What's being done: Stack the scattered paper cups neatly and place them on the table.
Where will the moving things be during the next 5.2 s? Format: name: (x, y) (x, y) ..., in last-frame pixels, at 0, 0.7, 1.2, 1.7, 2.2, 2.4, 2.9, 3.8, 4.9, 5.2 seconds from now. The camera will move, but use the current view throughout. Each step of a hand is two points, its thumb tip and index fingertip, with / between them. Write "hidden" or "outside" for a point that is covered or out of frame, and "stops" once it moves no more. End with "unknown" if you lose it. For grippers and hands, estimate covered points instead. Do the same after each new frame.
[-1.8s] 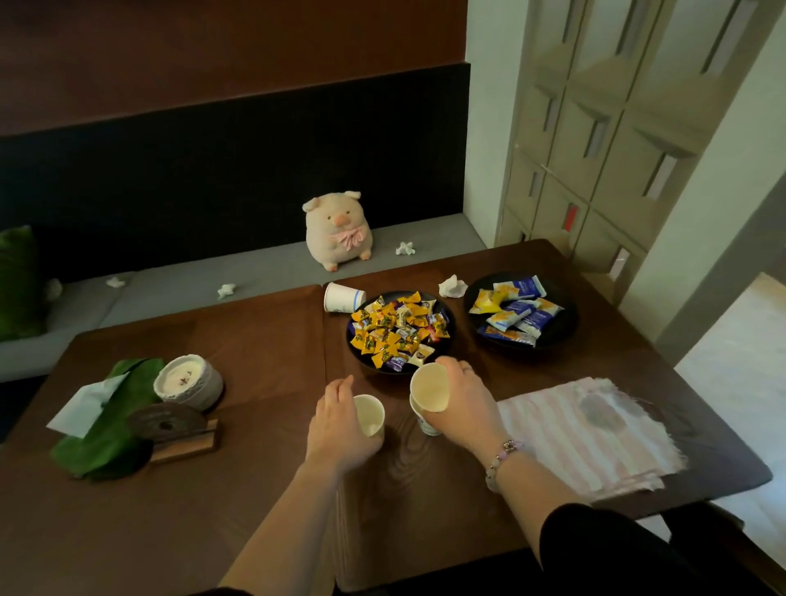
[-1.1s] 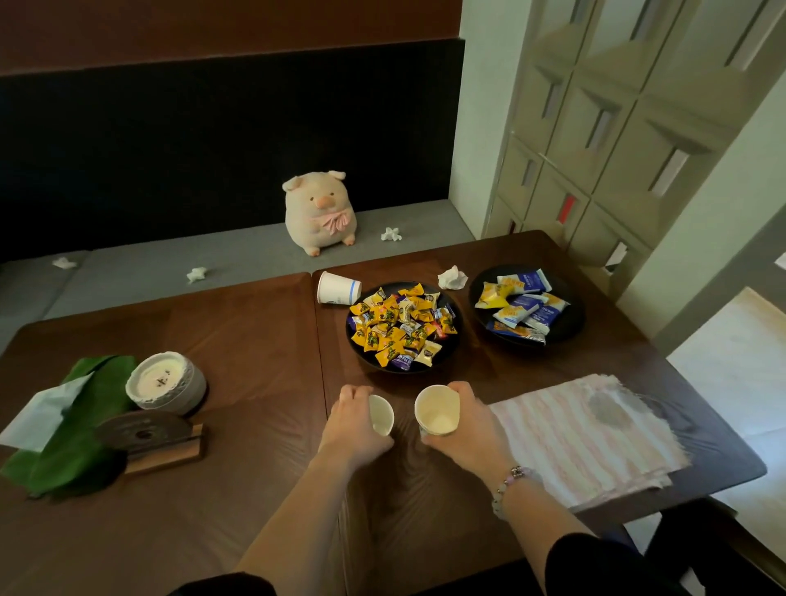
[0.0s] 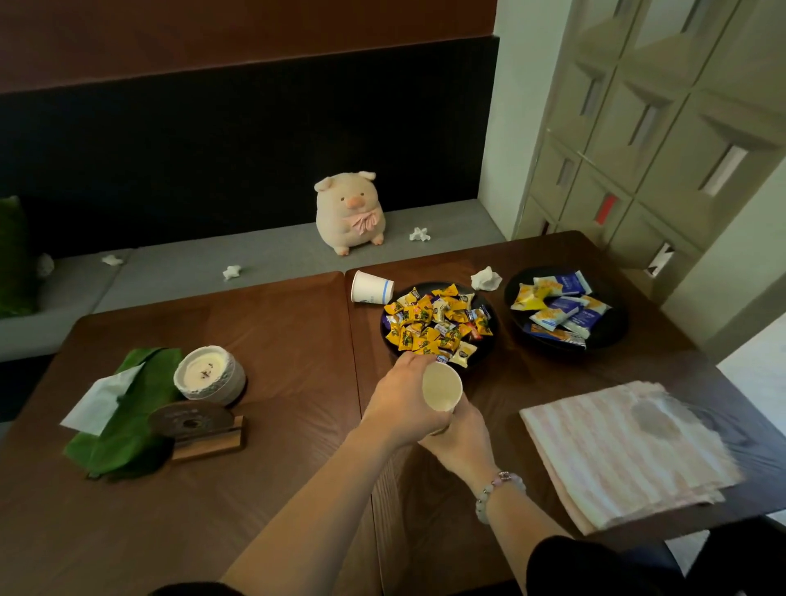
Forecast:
white paper cup: (441, 387) (438, 406) (451, 412) (438, 420) (438, 420) (438, 420) (438, 420) (438, 420) (438, 420) (452, 415)
white paper cup with blue print: (371, 289) (371, 289) (371, 289) (371, 289) (371, 289) (379, 288) (386, 275) (379, 257) (436, 373) (427, 387)
crumpled white tissue ball: (485, 279) (485, 279) (485, 279) (485, 279) (485, 279) (482, 279) (478, 283) (473, 283) (488, 452) (500, 455)
left hand: (453, 408)/(435, 347) (454, 427)/(436, 372) (452, 433)/(432, 365) (400, 311)/(384, 310) (376, 273)/(344, 292) (383, 267)/(342, 288) (399, 275)/(358, 267) (397, 264)/(355, 244) (461, 401)/(408, 339) (449, 420)/(405, 360)
right hand: (408, 434)/(434, 392) (419, 435)/(439, 394) (418, 441)/(443, 391) (501, 360)/(486, 329) (497, 277)/(491, 254) (490, 278)/(483, 254) (472, 286)/(472, 270) (471, 283)/(466, 275) (482, 453)/(485, 426) (430, 439)/(465, 369)

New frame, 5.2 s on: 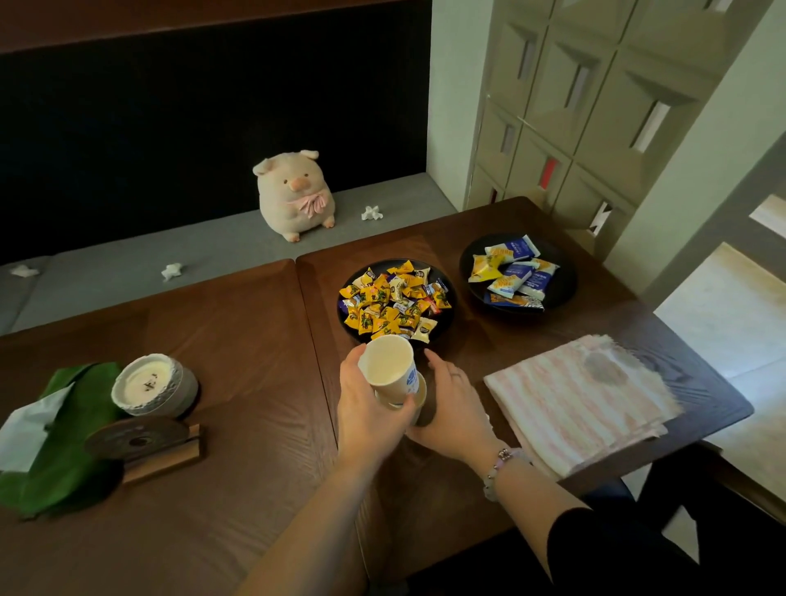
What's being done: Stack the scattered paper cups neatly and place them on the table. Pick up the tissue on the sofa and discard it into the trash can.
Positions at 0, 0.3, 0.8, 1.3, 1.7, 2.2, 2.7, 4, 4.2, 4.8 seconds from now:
white paper cup with blue print: (391, 367) (397, 375) (404, 388) (403, 389) (466, 334) (665, 264) (646, 265) (687, 289) hidden hidden
left hand: (415, 398)/(365, 343) (419, 385)/(374, 343) (420, 398)/(384, 355) (418, 402)/(382, 361) (476, 349)/(440, 305) (623, 312)/(593, 284) (547, 349)/(534, 328) (322, 483)/(311, 512) outside unknown
right hand: (398, 419)/(427, 345) (396, 410)/(407, 358) (400, 406)/(408, 365) (405, 407)/(408, 365) (457, 359)/(464, 313) (633, 286)/(669, 258) (615, 281)/(656, 264) (420, 387)/(415, 381) (311, 476)/(307, 459) unknown

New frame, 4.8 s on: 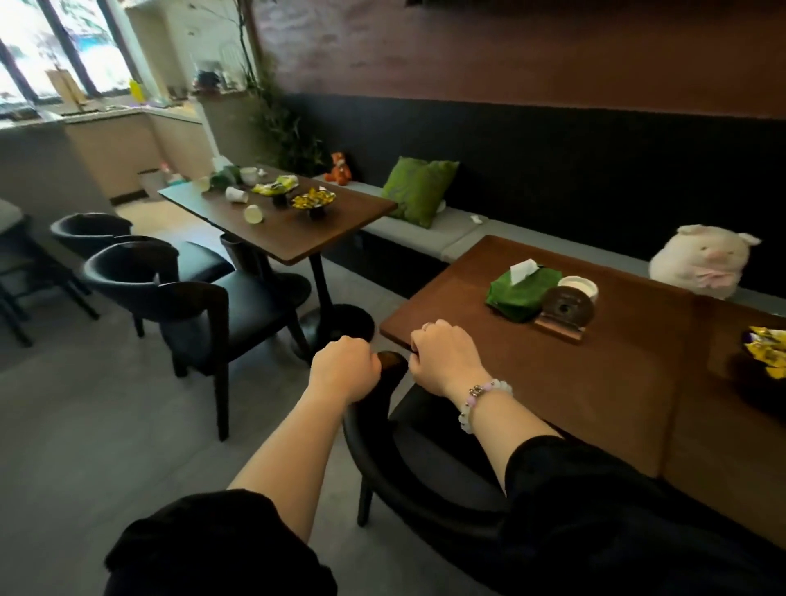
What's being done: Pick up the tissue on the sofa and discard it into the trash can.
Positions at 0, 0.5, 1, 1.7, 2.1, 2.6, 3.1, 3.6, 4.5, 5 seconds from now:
crumpled white tissue ball: hidden hidden hidden hidden hidden hidden (443, 256) (447, 282) hidden hidden
left hand: (374, 348)/(364, 365) (292, 311)/(285, 326) (261, 263)/(255, 276) (305, 215)/(299, 225) (354, 212)/(344, 215) (423, 211)/(424, 214) (442, 254)/(442, 253) (450, 282)/(445, 279) (467, 207)/(469, 212) (495, 190)/(495, 197)
right hand: (411, 341)/(415, 339) (315, 302)/(322, 298) (280, 262)/(288, 260) (324, 224)/(331, 226) (372, 218)/(379, 220) (442, 214)/(449, 217) (449, 257)/(455, 261) (446, 277)/(451, 282) (475, 205)/(482, 208) (506, 194)/(516, 194)

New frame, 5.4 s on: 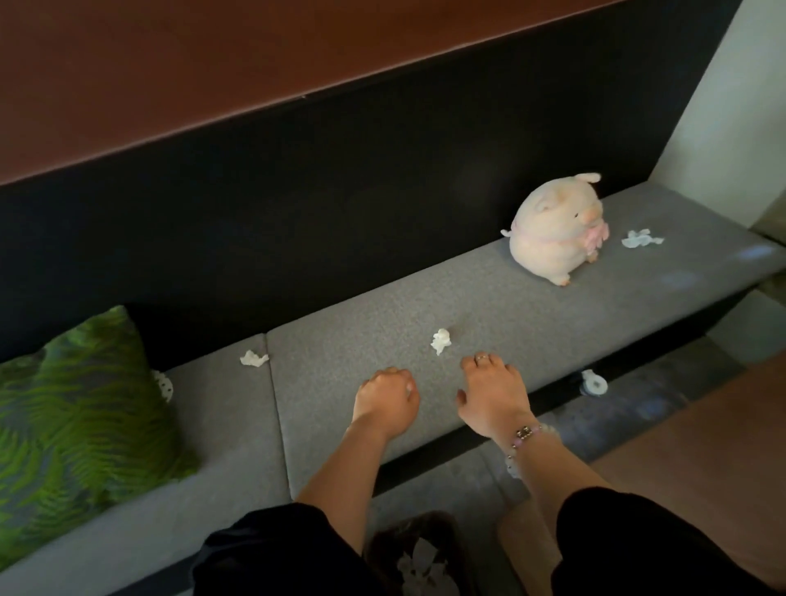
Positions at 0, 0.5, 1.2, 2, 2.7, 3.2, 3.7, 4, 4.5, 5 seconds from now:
small brown trash can: (420, 560) (420, 560) (420, 560) outside outside hidden hidden hidden hidden hidden
left hand: (409, 380)/(407, 386) (361, 323)/(362, 329) (370, 379)/(371, 387) (412, 464)/(420, 472) (442, 437)/(466, 395) unknown
right hand: (454, 384)/(461, 355) (399, 334)/(412, 315) (411, 397)/(432, 393) (403, 504)/(410, 520) (448, 557)/(449, 572) unknown

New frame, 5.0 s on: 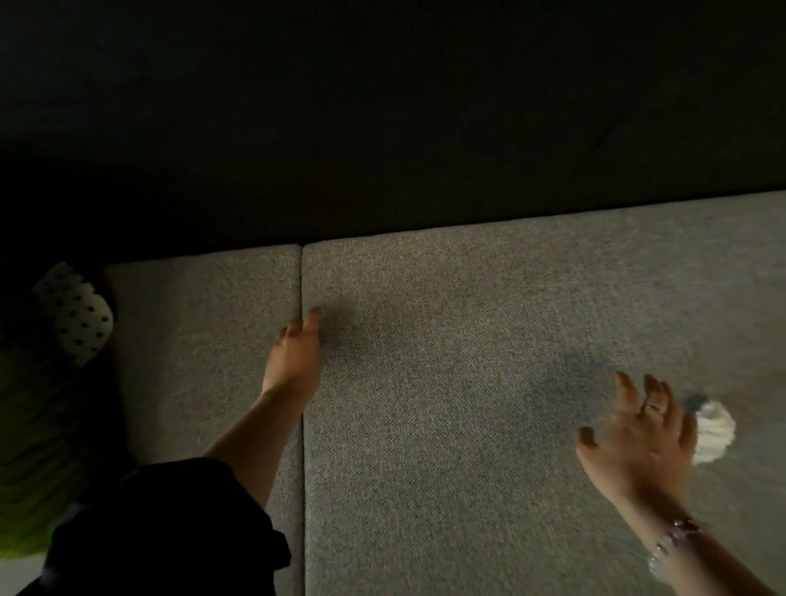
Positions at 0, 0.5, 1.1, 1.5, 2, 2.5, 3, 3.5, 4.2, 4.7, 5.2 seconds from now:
crumpled white tissue: hidden hidden (584, 458) outside outside outside outside hidden hidden hidden hidden
left hand: (306, 338)/(310, 301) (449, 368)/(421, 391) (603, 469)/(601, 452) outside outside outside outside outside unknown
right hand: (580, 433)/(621, 379) (667, 410)/(702, 383) (723, 479)/(706, 461) outside outside outside outside outside unknown

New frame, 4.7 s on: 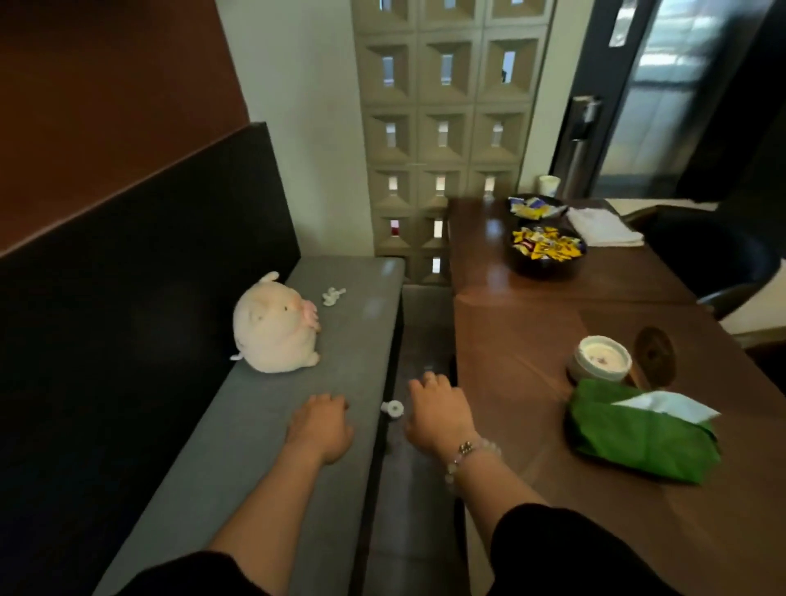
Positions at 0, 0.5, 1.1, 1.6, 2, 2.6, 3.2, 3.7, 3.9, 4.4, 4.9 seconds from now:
left hand: (349, 416)/(344, 395) (316, 363)/(313, 345) (287, 317)/(287, 307) (244, 298)/(241, 289) (302, 279)/(299, 274) (344, 265)/(337, 260) (342, 297)/(330, 297) (347, 302)/(344, 304) (347, 288)/(345, 295) (356, 262)/(353, 270) (344, 315)/(341, 324)
right hand: (404, 408)/(409, 383) (349, 368)/(350, 348) (310, 320)/(317, 306) (284, 293)/(287, 280) (325, 273)/(328, 265) (368, 267)/(371, 261) (400, 310)/(403, 303) (391, 299)/(394, 292) (384, 279)/(385, 272) (383, 260)/(389, 250) (382, 315)/(393, 295)

